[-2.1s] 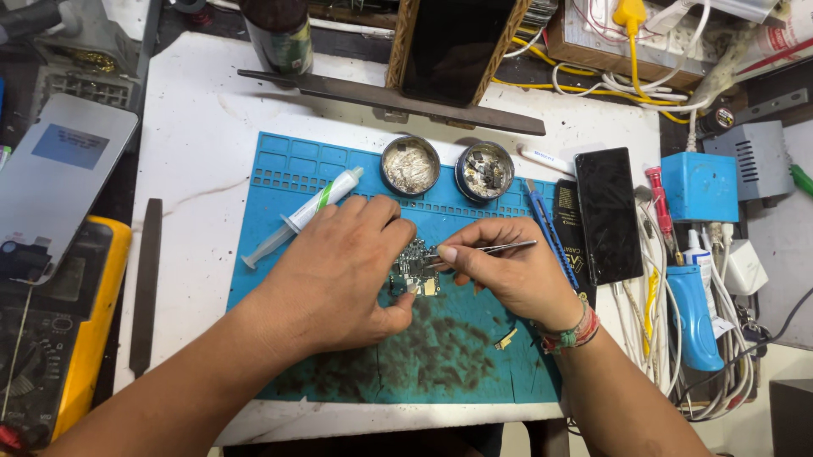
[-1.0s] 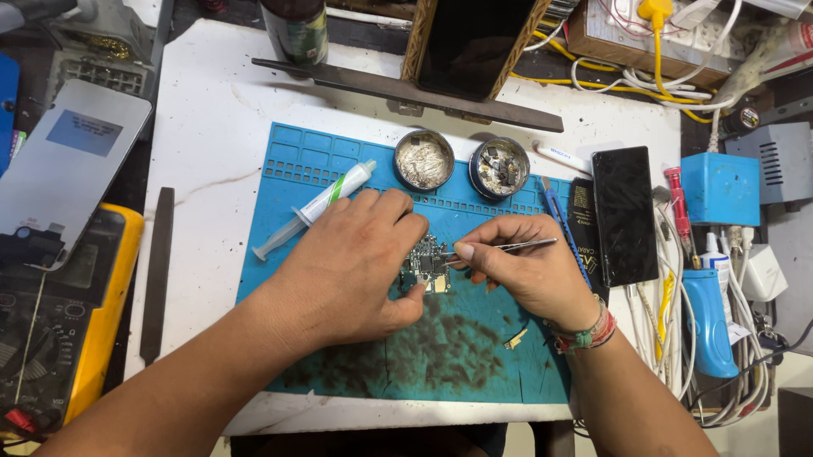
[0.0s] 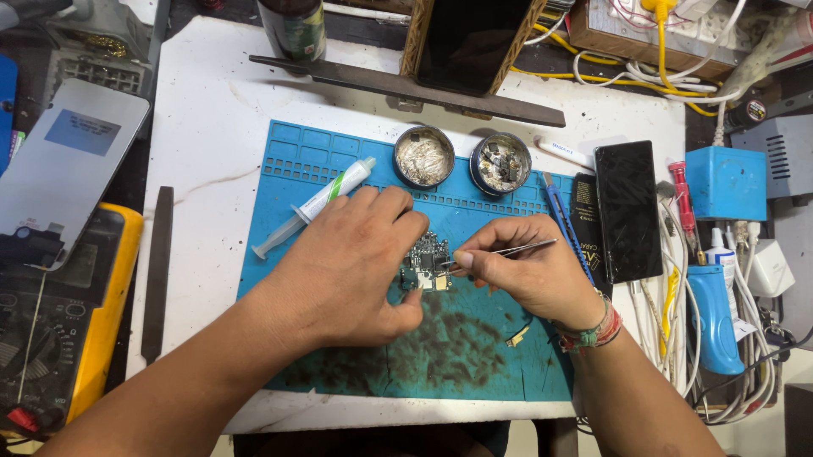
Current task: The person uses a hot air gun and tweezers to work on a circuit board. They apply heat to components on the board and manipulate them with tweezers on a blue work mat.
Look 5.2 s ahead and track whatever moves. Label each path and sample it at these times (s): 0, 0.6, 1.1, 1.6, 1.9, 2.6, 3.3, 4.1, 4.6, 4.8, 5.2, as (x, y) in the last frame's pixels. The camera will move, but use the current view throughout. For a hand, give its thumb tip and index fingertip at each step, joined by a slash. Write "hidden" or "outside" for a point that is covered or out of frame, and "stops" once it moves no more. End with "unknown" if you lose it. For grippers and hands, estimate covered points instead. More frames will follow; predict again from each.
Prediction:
left hand: (409, 299)/(407, 244) (407, 299)/(406, 247) (409, 299)/(407, 246) (412, 307)/(412, 245) (401, 315)/(427, 242) (415, 317)/(409, 259) (401, 303)/(397, 255) (401, 303)/(398, 255) (402, 307)/(401, 253) stops
right hand: (464, 259)/(461, 265) (460, 262)/(455, 265) (457, 267)/(450, 264) (462, 255)/(455, 256) (477, 253)/(472, 258) (471, 252)/(470, 249) (459, 255)/(459, 256) stops

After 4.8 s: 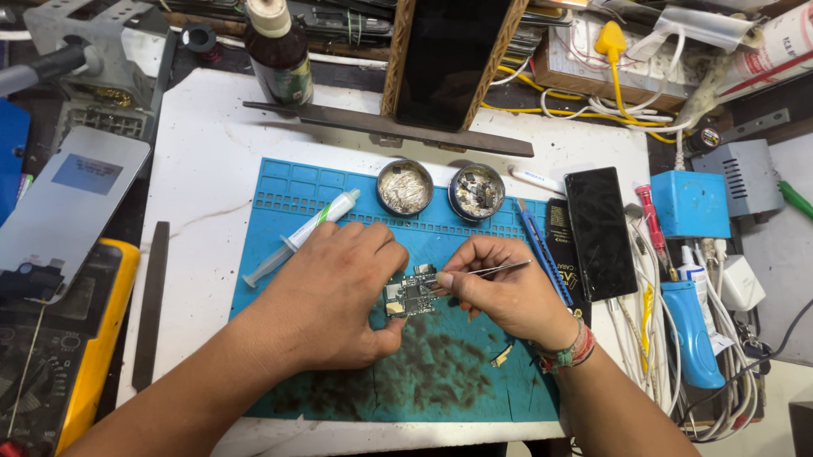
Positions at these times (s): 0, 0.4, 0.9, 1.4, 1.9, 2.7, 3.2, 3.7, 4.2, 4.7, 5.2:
right hand: (445, 279)/(448, 280) (445, 279)/(448, 279) (445, 282)/(450, 282) (446, 285)/(450, 284) (447, 287)/(451, 287) (446, 291)/(451, 291) (443, 294)/(448, 293) stops

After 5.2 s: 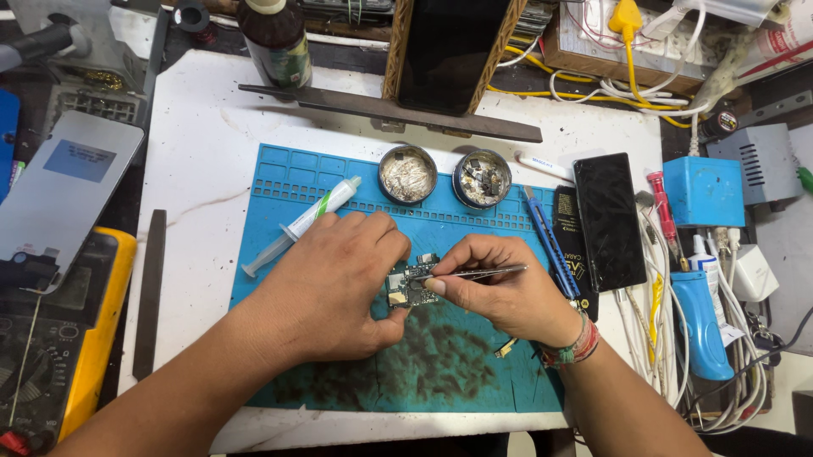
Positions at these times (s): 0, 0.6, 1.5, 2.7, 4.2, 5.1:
metal tweezers: (470, 273) (478, 271) (501, 259) (470, 277) (481, 274) (478, 277)
right hand: (439, 287)/(437, 279) (441, 281)/(443, 276) (465, 258)/(455, 250) (430, 286)/(434, 281) (439, 279)/(446, 276) (434, 290)/(442, 284)

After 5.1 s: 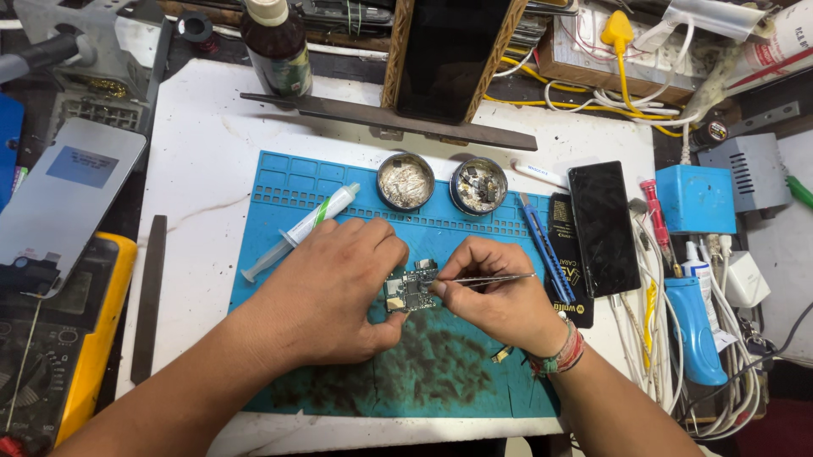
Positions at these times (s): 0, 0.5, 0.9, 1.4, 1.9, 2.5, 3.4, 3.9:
metal tweezers: (480, 279) (475, 282) (534, 243) (534, 242) (530, 241) (493, 261) (487, 266) (484, 277)
left hand: (394, 324)/(390, 272) (397, 323)/(387, 275) (407, 320)/(391, 274) (405, 326)/(412, 247) (413, 320)/(404, 253) (408, 315)/(405, 259) stops
right hand: (437, 291)/(445, 286) (436, 294)/(444, 289) (505, 231)/(535, 175) (504, 225)/(494, 209) (492, 235)/(491, 213) (451, 266)/(453, 258) (449, 272)/(449, 267) (450, 283)/(446, 277)

